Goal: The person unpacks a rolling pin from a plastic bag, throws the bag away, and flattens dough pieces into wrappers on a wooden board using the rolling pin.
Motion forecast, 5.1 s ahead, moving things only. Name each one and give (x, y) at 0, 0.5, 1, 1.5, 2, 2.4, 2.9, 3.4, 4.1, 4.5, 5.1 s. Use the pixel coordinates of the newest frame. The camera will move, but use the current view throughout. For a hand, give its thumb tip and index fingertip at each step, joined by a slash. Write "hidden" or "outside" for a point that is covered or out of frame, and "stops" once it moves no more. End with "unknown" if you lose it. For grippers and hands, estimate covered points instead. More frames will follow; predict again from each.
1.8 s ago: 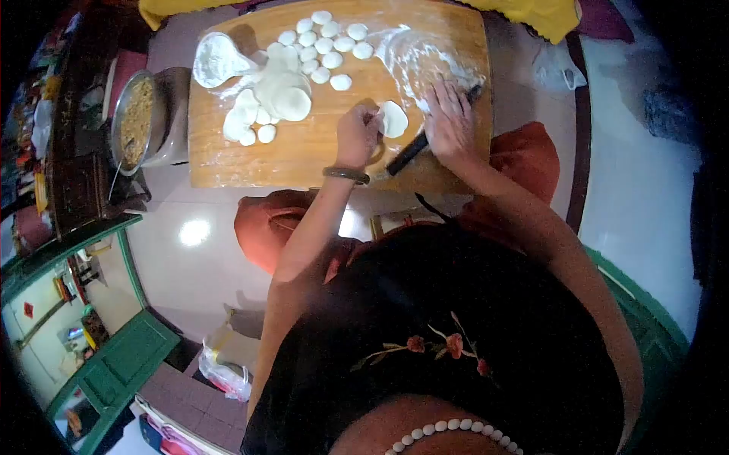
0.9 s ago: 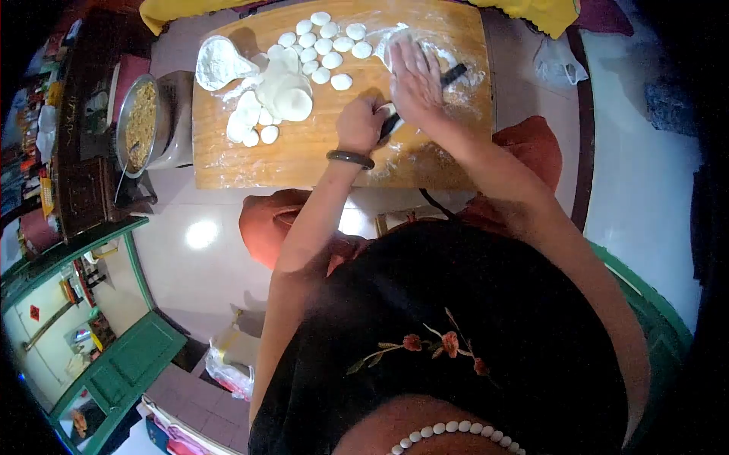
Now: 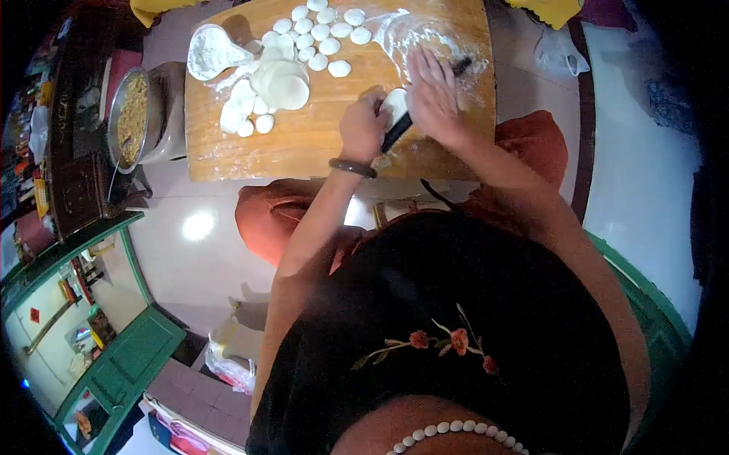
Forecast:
black rolling pin: (427, 105) (433, 112) (434, 114) (432, 112) (421, 98) (430, 116) (418, 96) (416, 87) (420, 113) (406, 92) (402, 99)
round white dough wrapper: (395, 107) (389, 113) (383, 110) (291, 93) stops
white dough piece: (339, 68) (339, 68) (339, 68) (340, 67) (345, 90) (377, 95) (395, 96) (396, 104) (387, 104) (390, 106) (379, 98)
left hand: (388, 110)/(382, 104) (377, 108)/(367, 99) (369, 105)/(370, 96) (343, 69)/(343, 65) (355, 87)/(348, 90) (379, 90)/(376, 93) (389, 92)/(389, 87) (392, 90)/(387, 90) (373, 102)/(370, 100) (377, 88)/(372, 87) (370, 91)/(363, 91)
right hand: (411, 86)/(412, 54) (429, 103)/(435, 71) (430, 110)/(431, 77) (431, 101)/(430, 66) (399, 88)/(390, 56) (438, 92)/(427, 59) (406, 62)/(401, 33) (400, 58)/(396, 28) (426, 90)/(421, 60) (385, 58)/(384, 28) (387, 69)/(387, 38)

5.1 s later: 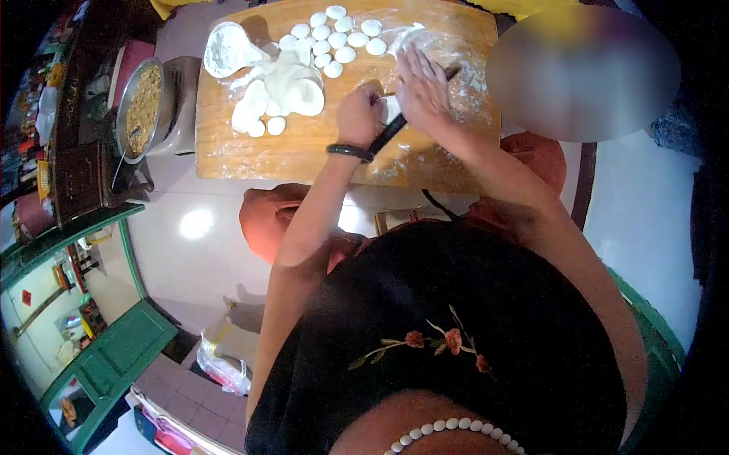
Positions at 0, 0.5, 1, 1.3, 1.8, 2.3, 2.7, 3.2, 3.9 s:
black rolling pin: (412, 111) (407, 93) (407, 105) (421, 123) (417, 117) (416, 117) (425, 124) stops
white dough piece: (390, 109) (391, 119) (381, 114) (385, 119) (385, 122) (384, 124) (261, 81) (283, 84) (283, 84)
left hand: (382, 101)/(376, 101) (379, 104)/(372, 107) (382, 108)/(376, 105) (372, 110)/(369, 109) (372, 108)/(370, 106) (380, 121)/(376, 115) (284, 80)/(276, 69) (381, 20)/outside (370, 136)/(358, 126)
right hand: (400, 81)/(403, 51) (384, 70)/(384, 37) (387, 82)/(389, 49) (418, 105)/(423, 72) (410, 100)/(415, 67) (406, 104)/(413, 71) (426, 125)/(427, 92) (427, 126)/(428, 95) (429, 124)/(430, 99)

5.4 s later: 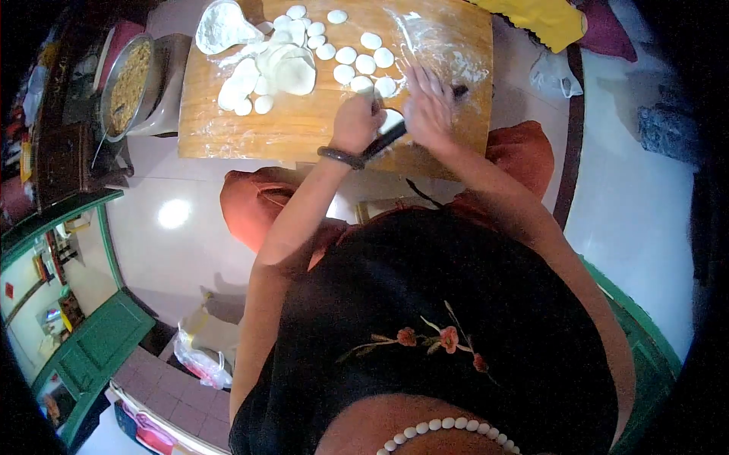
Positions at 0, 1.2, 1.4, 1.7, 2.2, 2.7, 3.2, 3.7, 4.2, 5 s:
black rolling pin: (415, 122) (423, 135) (416, 128) (430, 134) (449, 112) (442, 102) (441, 95) (439, 88) (438, 95) (438, 117)
white dough piece: (388, 121) (390, 126) (392, 126) (401, 130) (428, 89) (425, 96) (420, 90) (415, 105) (423, 111) (272, 58)
left hand: (382, 113)/(375, 110) (375, 118)/(372, 116) (391, 122)/(379, 118) (400, 119)/(389, 115) (426, 88)/(421, 77) (419, 82)/(411, 77) (422, 85)/(413, 80) (417, 85)/(412, 83) (423, 91)/(415, 80) (317, 86)/(314, 72)
right hand: (410, 95)/(414, 67) (427, 124)/(433, 93) (412, 110)/(416, 80) (441, 121)/(443, 105) (457, 85)/(456, 62) (446, 71)/(450, 46) (436, 63)/(442, 37) (424, 56)/(432, 30) (425, 64)/(435, 38) (445, 99)/(448, 79)

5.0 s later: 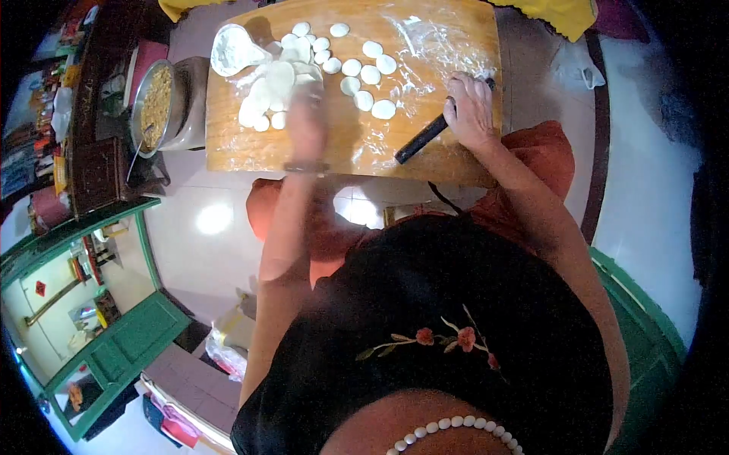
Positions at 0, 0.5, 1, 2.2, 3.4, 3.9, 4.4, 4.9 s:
black rolling pin: (445, 121) (437, 106) (436, 118) (425, 107) (411, 102) (412, 107) (412, 124) (425, 135)
white dough piece: (384, 109) (407, 106) (413, 111) (396, 112) (391, 125) (391, 135) (384, 125) (329, 105)
left hand: (324, 101)/(319, 87) (411, 106)/(401, 101) (411, 110)/(404, 107) (396, 115)/(389, 114) (386, 111)/(382, 102) (383, 115)/(378, 111) (382, 127)/(373, 110) (318, 99)/(314, 92)
right hand: (451, 102)/(451, 81) (424, 82)/(420, 52) (433, 95)/(427, 64) (407, 86)/(401, 56) (387, 78)/(384, 48) (388, 88)/(387, 57) (397, 107)/(398, 74) (431, 125)/(439, 105)

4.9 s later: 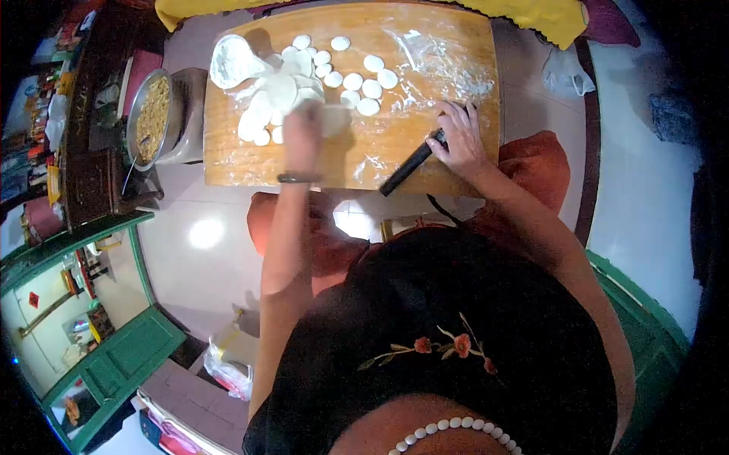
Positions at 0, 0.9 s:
black rolling pin: (427, 149) (440, 99)
white dough piece: (331, 119) (310, 108)
white dough piece: (387, 78) (416, 103)
left hand: (320, 113)/(316, 107) (414, 100)/(408, 96)
right hand: (433, 139)/(440, 119) (414, 71)/(414, 40)

